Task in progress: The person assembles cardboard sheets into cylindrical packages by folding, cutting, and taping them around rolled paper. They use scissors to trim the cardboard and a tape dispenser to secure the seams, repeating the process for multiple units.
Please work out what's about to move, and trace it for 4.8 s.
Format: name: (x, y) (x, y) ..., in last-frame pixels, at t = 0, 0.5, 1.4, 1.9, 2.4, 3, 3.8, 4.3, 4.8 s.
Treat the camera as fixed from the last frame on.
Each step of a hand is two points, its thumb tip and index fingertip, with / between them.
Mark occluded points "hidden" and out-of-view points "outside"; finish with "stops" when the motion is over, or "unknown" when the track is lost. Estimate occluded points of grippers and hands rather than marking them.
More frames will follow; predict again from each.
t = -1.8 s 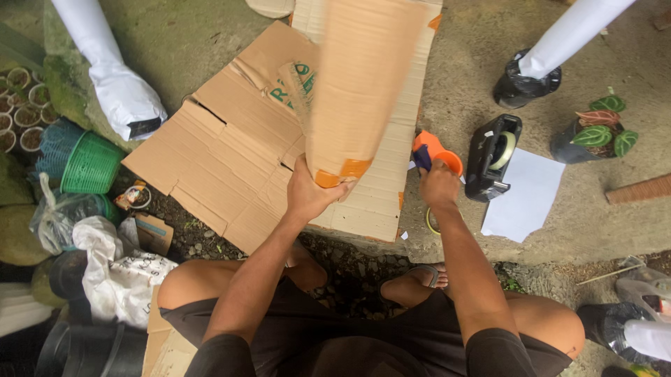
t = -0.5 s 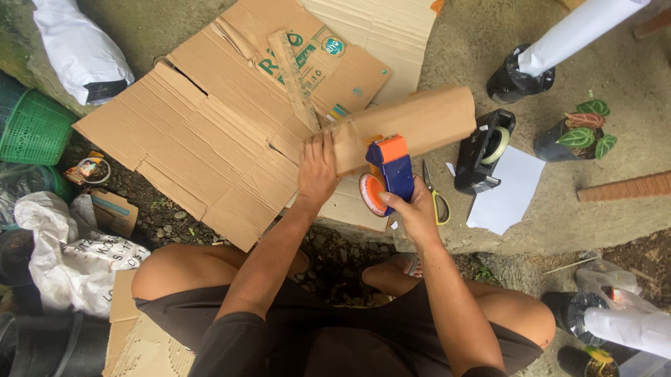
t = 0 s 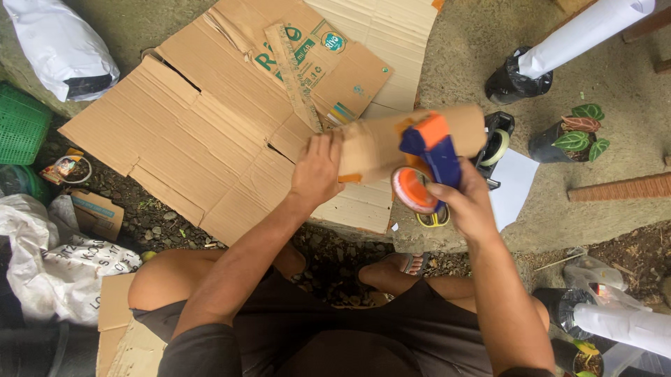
taped cardboard tube package: (404, 141) (387, 104) (392, 124) (386, 123) (385, 126) (393, 126) (377, 123) (386, 127) (390, 120)
orange and blue tape gun: (428, 162) (442, 213) (376, 155) (367, 123) (358, 126) (338, 126) (372, 160) (386, 170) (364, 166)
left hand: (341, 184)/(333, 133) (357, 183)/(355, 168) (329, 147)/(332, 122) (326, 150)/(327, 125) (325, 149)/(327, 128) (327, 158)/(326, 135) (327, 153)/(325, 127) (329, 160)/(329, 130) (343, 187)/(336, 158)
right hand: (435, 189)/(436, 163) (438, 251)/(455, 220) (384, 166)/(385, 158) (372, 123)/(380, 127) (356, 127)/(376, 124) (308, 107)/(343, 100) (379, 165)/(385, 146) (407, 173)/(402, 159) (366, 184)/(380, 160)

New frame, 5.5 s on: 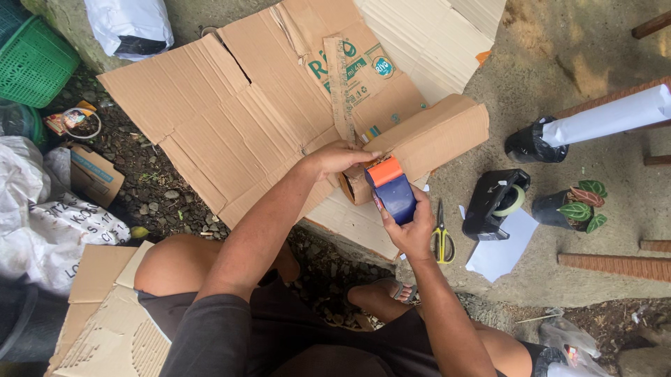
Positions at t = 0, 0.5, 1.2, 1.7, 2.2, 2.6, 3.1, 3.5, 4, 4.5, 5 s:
taped cardboard tube package: (416, 143) (417, 143) (424, 142) (427, 146) (432, 145) (431, 147) (429, 145) (424, 136) (420, 134) (425, 134) (424, 126)
orange and blue tape gun: (391, 188) (387, 186) (391, 188) (386, 190) (388, 187) (412, 224) (396, 211) (400, 198) (388, 162) (378, 141) (376, 139)
left hand: (378, 154)/(368, 160) (368, 140)/(361, 146) (363, 184)/(370, 157) (375, 205)/(360, 157) (375, 200)/(361, 152) (374, 198)/(358, 154) (391, 175)/(361, 149) (398, 153)/(377, 142) (372, 130)/(355, 127) (369, 182)/(351, 134) (368, 164)/(350, 125)
right hand: (385, 209)/(409, 186) (381, 206)/(405, 183) (386, 208)/(411, 184) (381, 212)/(406, 186) (381, 208)/(407, 182) (406, 242)/(431, 216) (390, 230)/(413, 207) (392, 216)/(418, 192) (381, 178)/(405, 168) (368, 150)/(394, 141) (361, 155)/(392, 144)

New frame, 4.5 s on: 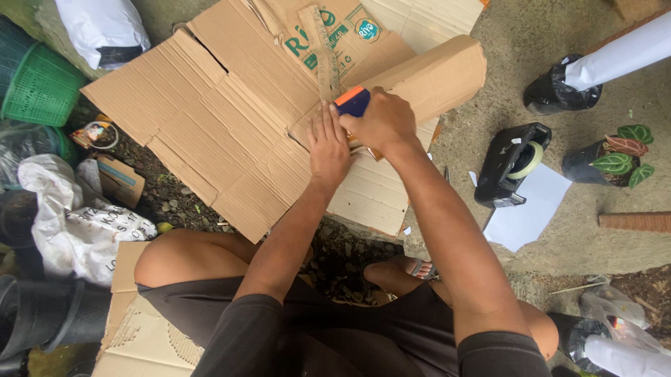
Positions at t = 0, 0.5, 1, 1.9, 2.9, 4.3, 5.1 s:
taped cardboard tube package: (413, 92) (411, 83) (408, 92) (405, 95) (401, 81) (389, 83) (396, 85)
orange and blue tape gun: (353, 107) (350, 106) (380, 175) (368, 134) (343, 109) (352, 129) (353, 160)
left hand: (361, 154)/(331, 104) (355, 134)/(330, 95) (352, 144)/(330, 105) (347, 136)/(339, 111) (331, 135)/(322, 96) (327, 138)/(311, 81) (323, 125)/(317, 96)
right hand: (342, 119)/(373, 105) (334, 125)/(369, 109) (372, 194)/(400, 180) (361, 159)/(390, 140) (330, 127)/(364, 115) (339, 151)/(372, 138) (344, 179)/(372, 174)

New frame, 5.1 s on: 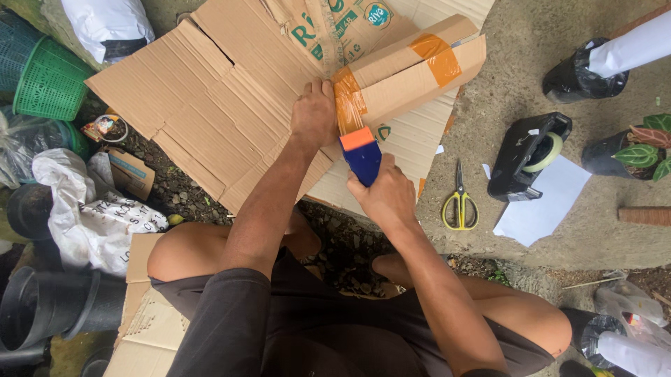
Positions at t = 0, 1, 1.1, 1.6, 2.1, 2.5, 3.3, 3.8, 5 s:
taped cardboard tube package: (407, 75) (407, 81) (407, 82) (413, 87) (375, 47) (395, 154) (411, 188) (402, 192) (420, 217)
orange and blue tape gun: (362, 155) (368, 165) (370, 166) (423, 173) (418, 170) (441, 202) stops
left hand: (331, 118)/(325, 87) (361, 139)/(329, 71) (362, 136)/(331, 74) (347, 141)/(340, 67) (352, 160)/(312, 96) (366, 252)/(371, 204) (353, 193)/(346, 163) (377, 241)/(333, 154) (375, 270)/(376, 241)
right hand: (352, 174)/(380, 170) (362, 160)/(384, 159) (368, 153)/(369, 169) (411, 187)/(434, 184) (378, 188)/(419, 167) (366, 260)/(409, 189) (386, 252)/(422, 190) (382, 248)/(410, 175) (396, 270)/(408, 259)

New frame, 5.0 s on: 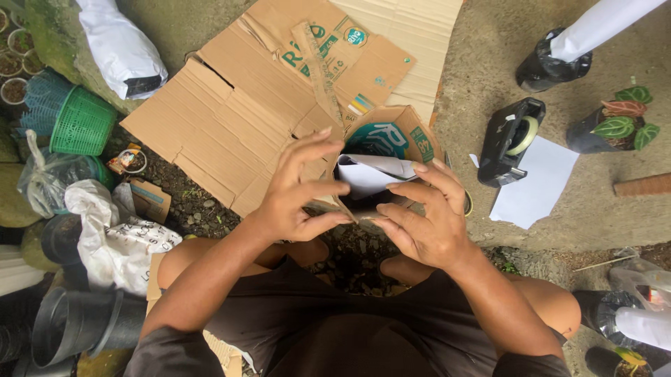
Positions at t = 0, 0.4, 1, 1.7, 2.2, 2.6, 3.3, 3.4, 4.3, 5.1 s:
taped cardboard tube package: (386, 168) (393, 182) (367, 123) (400, 150) (359, 112) (354, 109) (373, 144) (376, 149) (367, 144) (346, 135)
left hand: (351, 217)/(348, 188) (356, 154)/(353, 100) (351, 187)/(335, 144) (370, 199)/(348, 160) (335, 161)/(367, 139) (312, 147)/(359, 130) (334, 190)/(374, 161) (332, 194)/(373, 162) (324, 193)/(368, 165) (332, 199)/(361, 172)
right hand: (374, 223)/(382, 209) (379, 237)/(412, 192) (357, 205)/(400, 150) (382, 222)/(420, 178) (480, 192)/(472, 160) (444, 235)/(468, 183) (417, 241)/(455, 205) (406, 249)/(452, 209) (415, 238)/(447, 202) (393, 239)/(434, 200)

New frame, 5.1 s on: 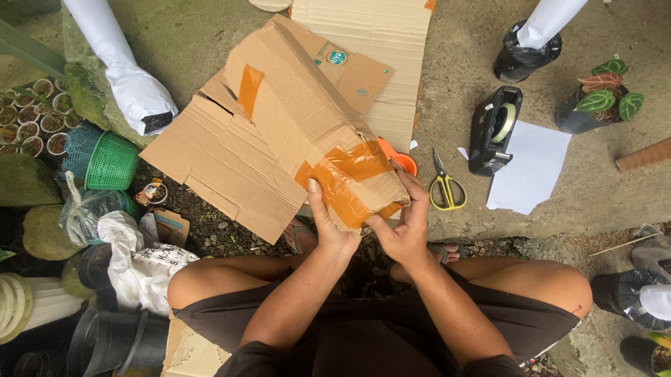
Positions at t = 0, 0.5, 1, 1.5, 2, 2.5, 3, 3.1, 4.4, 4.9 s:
taped cardboard tube package: (315, 126) (355, 136) (346, 128) (301, 87) (298, 82) (218, 5) outside outside (180, 20) (180, 20)
orange and blue tape gun: (398, 159) (398, 159) (398, 159) (398, 159) (398, 159) (398, 159) (398, 159) (398, 159) (411, 88) (425, 78)
left hand: (310, 185)/(340, 163) (356, 206)/(312, 153) (353, 191)/(310, 143) (305, 126)/(320, 127) (323, 131)/(312, 126) (282, 91)/(242, 75) (198, 13)/(135, 1) (199, 14)/(136, 4) (335, 149)/(327, 120) (238, 186)/(200, 192)
right hand: (368, 215)/(401, 174) (356, 201)/(376, 151) (345, 193)/(362, 151) (336, 183)/(356, 113) (354, 168)/(360, 113) (340, 175)/(344, 146) (371, 216)/(371, 204) (371, 216)/(370, 205) (395, 104)/(412, 97) (360, 93)/(380, 70)

